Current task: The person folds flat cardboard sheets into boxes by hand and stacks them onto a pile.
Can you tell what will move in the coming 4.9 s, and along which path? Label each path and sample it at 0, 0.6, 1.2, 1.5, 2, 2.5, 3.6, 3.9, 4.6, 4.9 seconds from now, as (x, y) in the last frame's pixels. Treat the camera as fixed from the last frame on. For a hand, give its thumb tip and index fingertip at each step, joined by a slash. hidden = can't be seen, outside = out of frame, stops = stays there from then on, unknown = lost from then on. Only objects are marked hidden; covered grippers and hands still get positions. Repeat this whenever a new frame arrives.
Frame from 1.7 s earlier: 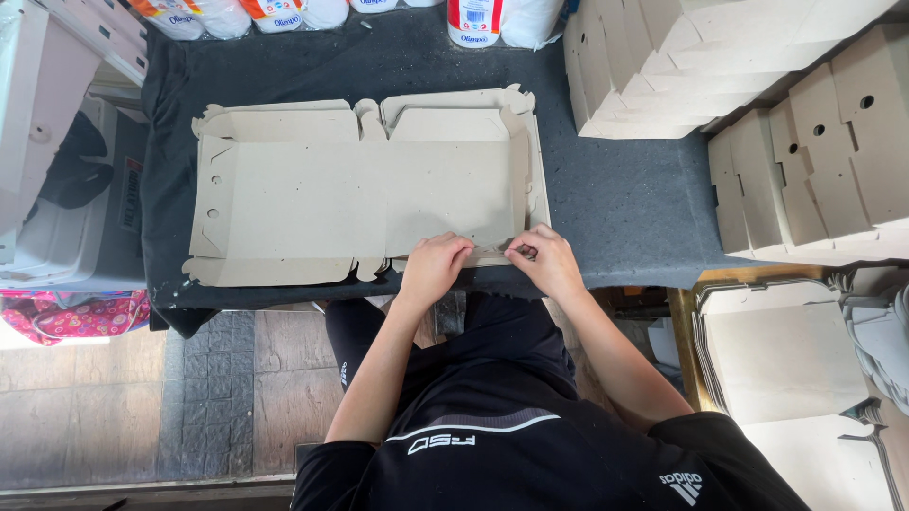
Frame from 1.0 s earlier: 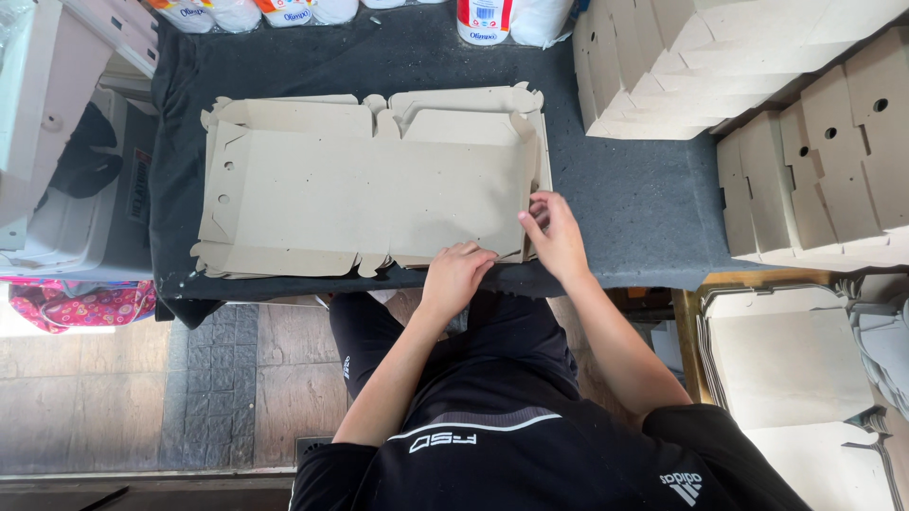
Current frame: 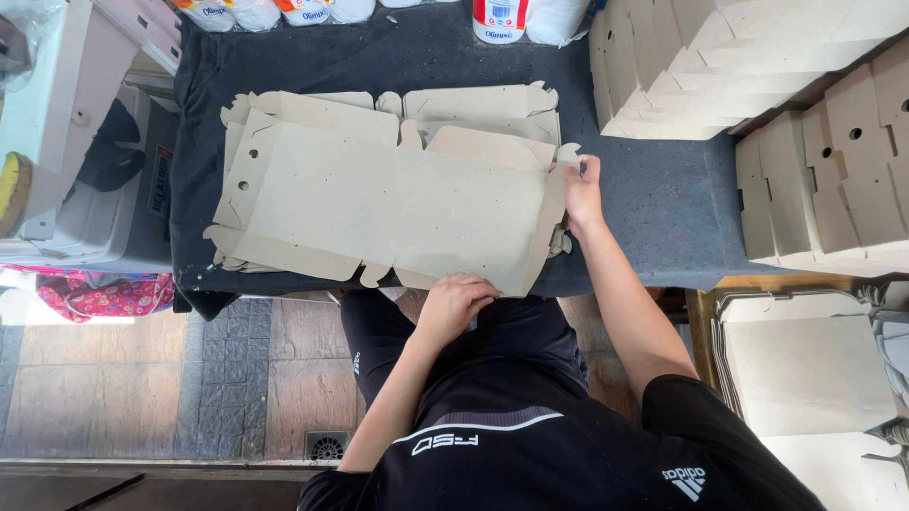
brown cardboard box blank: (389, 202) (389, 201) (402, 191) (413, 189) (449, 195) (458, 198) (480, 197) stops
left hand: (496, 300)/(498, 295) (499, 298)/(501, 295) (464, 296)/(471, 288) (462, 277)/(467, 273) (507, 263)/(518, 255) (482, 309)/(483, 259) (444, 271)/(443, 266) (454, 263)/(450, 262) (475, 261)/(474, 262) (474, 258)/(470, 263)
right hand: (569, 165)/(572, 158) (540, 169)/(544, 172) (560, 157)/(561, 163) (596, 159)/(582, 154) (562, 209)/(558, 198) (562, 241)/(560, 223) (509, 246)/(500, 245) (499, 241)/(490, 243) (482, 249)/(481, 267) (481, 246)/(473, 259)

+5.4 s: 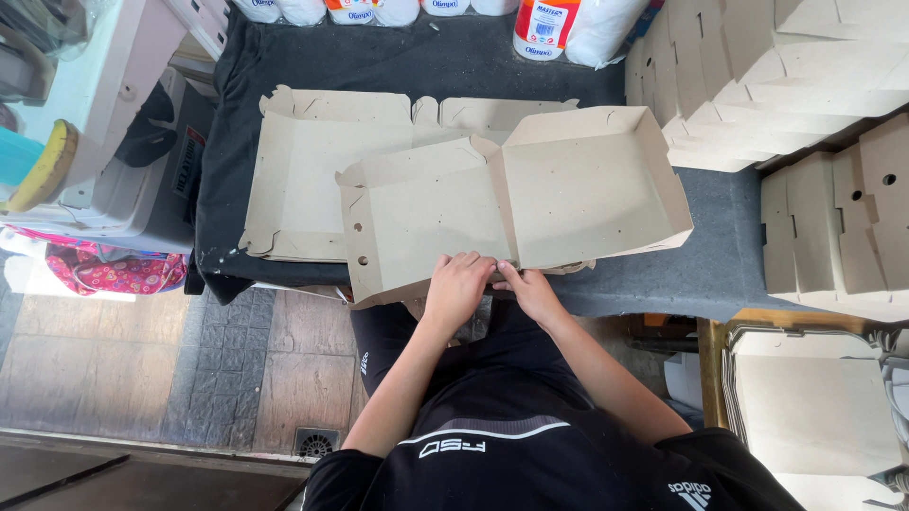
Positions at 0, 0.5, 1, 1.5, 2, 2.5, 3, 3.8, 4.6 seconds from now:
brown cardboard box blank: (507, 203) (506, 203) (503, 201) (472, 214) (489, 207) (498, 204) (498, 204) (504, 205) (516, 220)
left hand: (492, 268)/(492, 269) (489, 274)/(491, 269) (373, 279)/(348, 266) (413, 293)/(393, 257) (476, 304)/(474, 262) (483, 280)/(485, 249) (505, 298)/(498, 255) (518, 303)/(509, 262) (534, 321)/(532, 299)
right hand: (500, 262)/(501, 250) (504, 259)/(504, 252) (525, 254)/(507, 254) (501, 268)/(477, 285) (502, 287)/(502, 305) (491, 303)/(488, 268) (502, 291)/(498, 264) (526, 265)/(516, 255) (504, 125)/(496, 93)

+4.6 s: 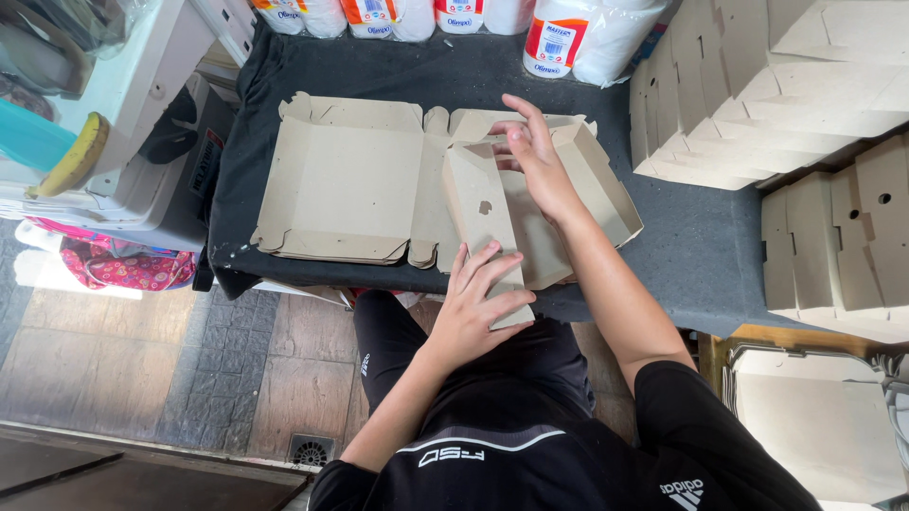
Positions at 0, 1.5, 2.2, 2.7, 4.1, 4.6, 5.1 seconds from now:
brown cardboard box blank: (523, 220) (525, 223) (525, 224) (536, 222) (539, 189) (545, 197) (543, 197)
left hand: (537, 320)/(535, 296) (538, 317)/(536, 296) (534, 330)/(530, 310) (538, 345)/(530, 319) (451, 260)/(420, 223) (433, 261)/(424, 258) (423, 277)/(447, 253)
right hand: (514, 128)/(507, 99) (499, 163)/(498, 146) (499, 163)/(498, 143) (494, 175)/(495, 144) (442, 252)/(432, 252) (507, 172)/(513, 150) (520, 148)/(531, 112)

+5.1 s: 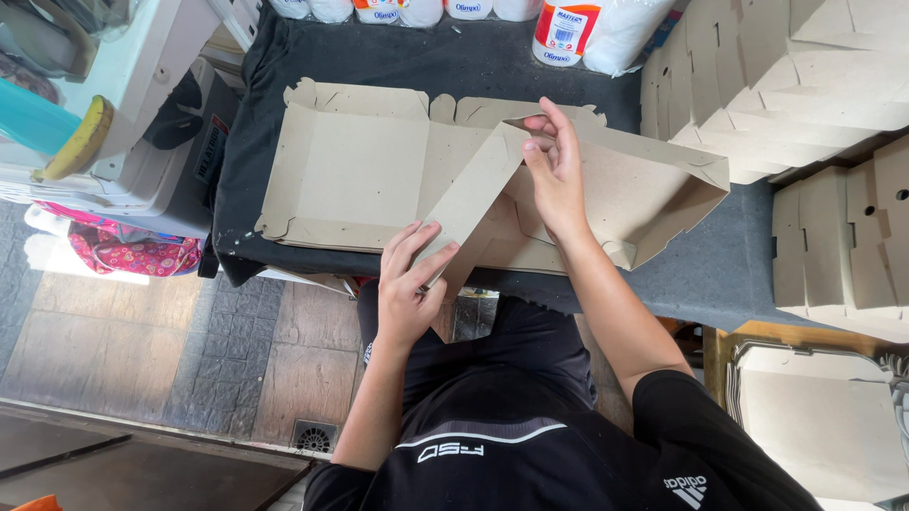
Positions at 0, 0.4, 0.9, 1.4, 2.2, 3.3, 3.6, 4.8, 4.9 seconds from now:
brown cardboard box blank: (554, 192) (554, 192) (563, 194) (571, 195) (576, 198) (557, 192) (556, 199) (519, 182) (515, 181)
left hand: (431, 271)/(456, 247) (438, 271)/(461, 247) (458, 270)/(480, 251) (477, 267)/(486, 250) (486, 262)/(489, 245) (470, 275)/(416, 228) (476, 294)/(415, 239) (502, 274)/(456, 241) (507, 275)/(461, 240)
right hand: (532, 141)/(544, 104) (540, 148)/(525, 135) (538, 149)/(539, 107) (531, 148)/(527, 124) (528, 150)/(526, 128) (562, 229)/(555, 190) (599, 265)/(586, 248) (545, 280)/(585, 231) (529, 285)/(575, 237)

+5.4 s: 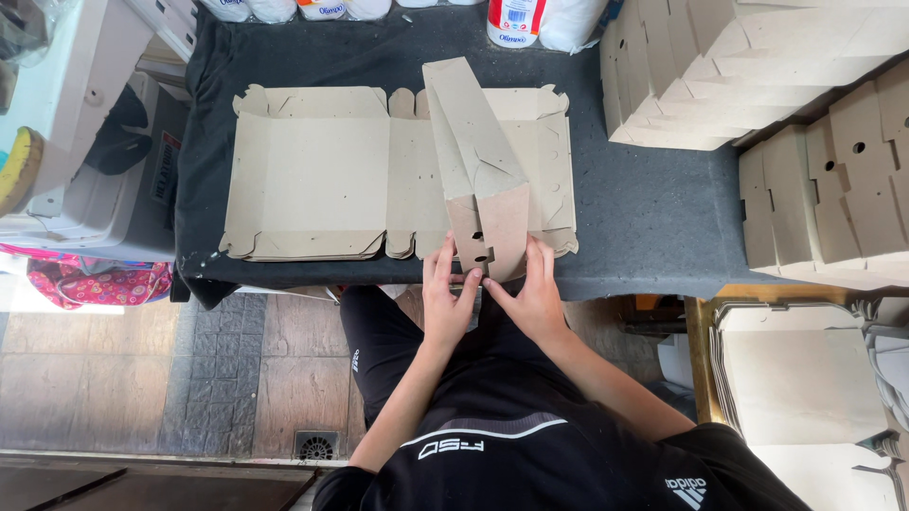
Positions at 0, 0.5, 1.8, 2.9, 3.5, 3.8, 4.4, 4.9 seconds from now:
brown cardboard box blank: (477, 170) (466, 175) (564, 159) outside outside outside hidden hidden
left hand: (477, 270)/(448, 233) (498, 288)/(451, 244) (442, 248)/(433, 204) (790, 5)/outside outside (742, 27)/outside (593, 195)/(602, 179) (505, 277)/(516, 251)
right hand: (484, 282)/(524, 229) (482, 292)/(493, 241) (659, 258)/(732, 215) outside (881, 24)/outside (826, 70)/(894, 24) (645, 154)/(669, 121) (565, 223)/(563, 200)

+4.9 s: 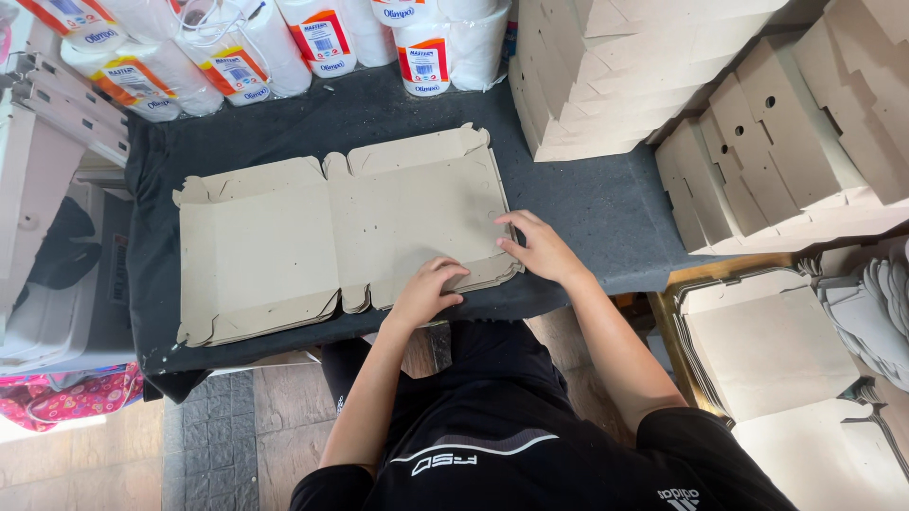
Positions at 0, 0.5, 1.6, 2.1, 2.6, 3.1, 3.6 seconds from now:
left hand: (462, 302)/(467, 276) (442, 270)/(451, 263) (447, 261)/(447, 262) (466, 296)/(475, 284) (484, 283)/(489, 255) (486, 279)/(476, 237) (492, 275)/(481, 243)
right hand: (501, 241)/(495, 221) (513, 251)/(511, 235) (518, 244)/(514, 222) (517, 248)/(503, 229) (499, 252)/(494, 227) (487, 257)/(484, 242) (487, 252)/(498, 237)

